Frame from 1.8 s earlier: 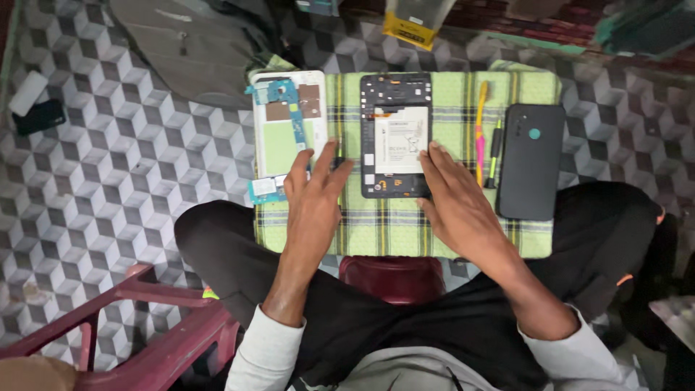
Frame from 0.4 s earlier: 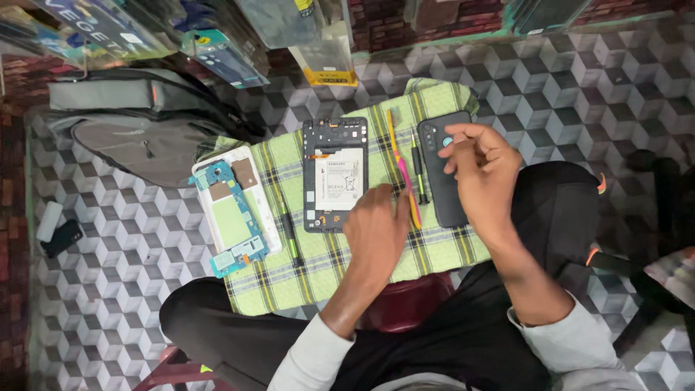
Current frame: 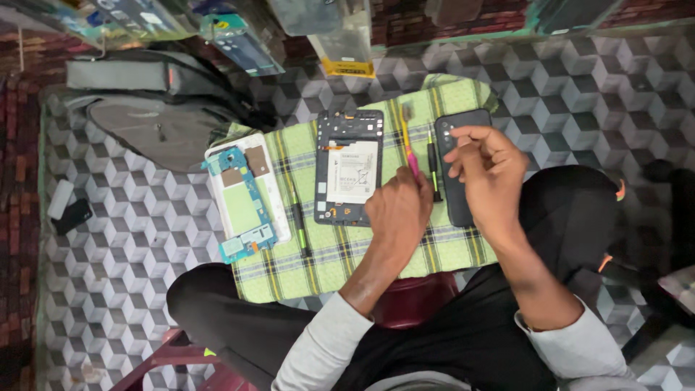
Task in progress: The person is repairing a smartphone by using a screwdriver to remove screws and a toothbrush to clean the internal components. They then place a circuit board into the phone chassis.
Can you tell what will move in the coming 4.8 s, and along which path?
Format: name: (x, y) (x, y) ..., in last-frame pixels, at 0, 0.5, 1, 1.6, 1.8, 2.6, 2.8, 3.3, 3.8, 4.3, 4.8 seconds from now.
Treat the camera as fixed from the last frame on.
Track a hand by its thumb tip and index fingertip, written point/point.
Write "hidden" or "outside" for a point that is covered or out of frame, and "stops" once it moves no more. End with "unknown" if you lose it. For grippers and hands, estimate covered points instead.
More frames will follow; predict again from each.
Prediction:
yellow and pink toothbrush: (412, 161) (360, 226) (324, 289) (341, 280) (344, 279) (329, 280) (353, 281) (346, 281) (336, 283) (329, 287) (330, 277)
left hand: (422, 175)/(411, 185) (362, 252)/(359, 243) (325, 316)/(313, 293) (338, 308)/(328, 282) (337, 308)/(329, 282) (332, 308)/(322, 284) (341, 311)/(336, 284) (337, 310)/(330, 284) (332, 315)/(324, 287) (326, 318)/(318, 289) (326, 314)/(321, 285)
right hand: (462, 141)/(452, 136) (433, 159)/(425, 148) (351, 204)/(342, 174) stops

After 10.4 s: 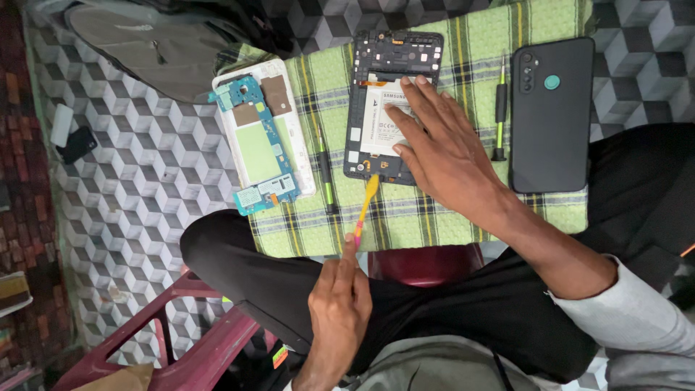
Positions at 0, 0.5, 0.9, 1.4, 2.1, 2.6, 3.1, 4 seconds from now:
yellow and pink toothbrush: (358, 229) (364, 223) (359, 225) (351, 224) (350, 226) (359, 238) (351, 229) (250, 107)
left hand: (352, 266)/(347, 232) (363, 267)/(357, 233) (357, 268)/(353, 234) (347, 260)/(341, 230) (345, 263)/(346, 233) (348, 275)/(348, 242) (345, 266)/(343, 234) (258, 144)/(248, 109)

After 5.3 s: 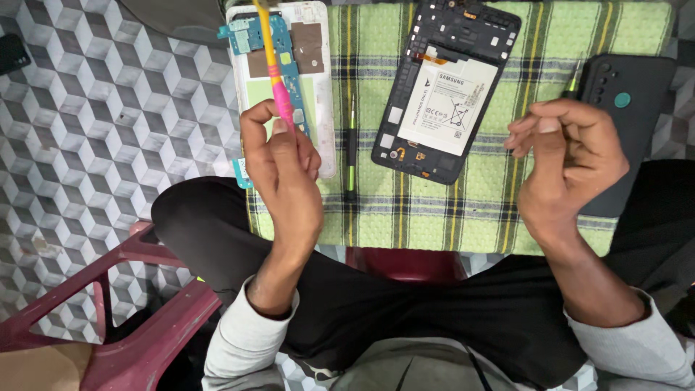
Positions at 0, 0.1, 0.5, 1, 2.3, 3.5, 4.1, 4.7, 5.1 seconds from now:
yellow and pink toothbrush: (279, 91) (280, 90) (329, 90) (395, 97) (457, 209) (611, 152) stops
black and green screwdriver: (352, 147) (352, 147) (352, 147) (352, 147) (352, 147) (352, 147) (384, 124) (333, 99) (343, 139)
left hand: (283, 125)/(288, 114) (282, 119)/(295, 108) (327, 125)/(317, 80) (376, 156)/(386, 133) (418, 249)/(432, 220) (384, 177)/(373, 154) (387, 184)/(393, 141) (344, 145)/(342, 118) (328, 157)/(336, 143)
right hand: (548, 113)/(537, 113) (548, 114)/(537, 112) (534, 116)/(523, 116) (518, 119)/(498, 111) (685, 107)/(640, 109) (546, 116)/(547, 89) (482, 172)/(482, 124) (468, 171)/(473, 125) (471, 175)/(478, 127)

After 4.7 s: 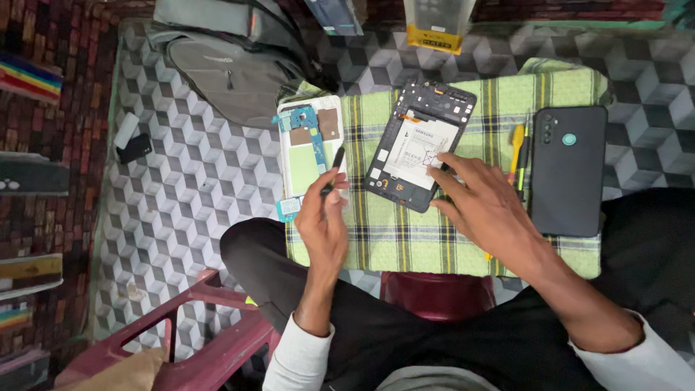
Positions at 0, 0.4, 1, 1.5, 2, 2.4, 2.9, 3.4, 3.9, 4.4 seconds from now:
black and green screwdriver: (338, 160) (345, 186) (394, 218) (396, 230) (402, 243) (401, 242) (397, 241) (395, 242) stops
left hand: (335, 188)/(335, 170) (320, 194)/(328, 186) (397, 220)/(391, 209) (411, 223)/(411, 204) (413, 233)/(414, 215) (412, 232)/(412, 216) stops

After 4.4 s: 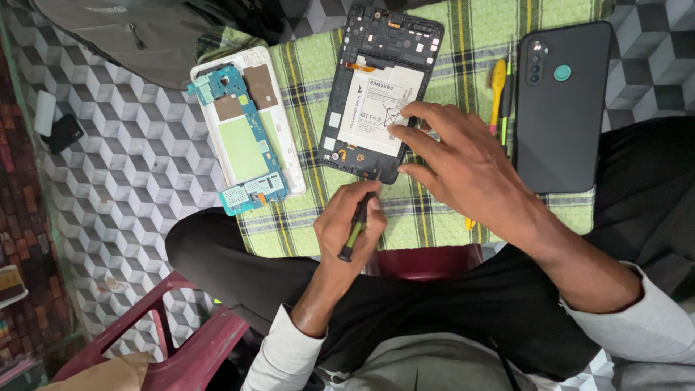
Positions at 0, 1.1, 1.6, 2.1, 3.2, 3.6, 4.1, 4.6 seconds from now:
black and green screwdriver: (362, 211) (362, 208) (342, 204) stops
left hand: (377, 201)/(377, 184) (377, 197)/(376, 181) (355, 195)/(351, 181) (359, 194)/(354, 180) stops

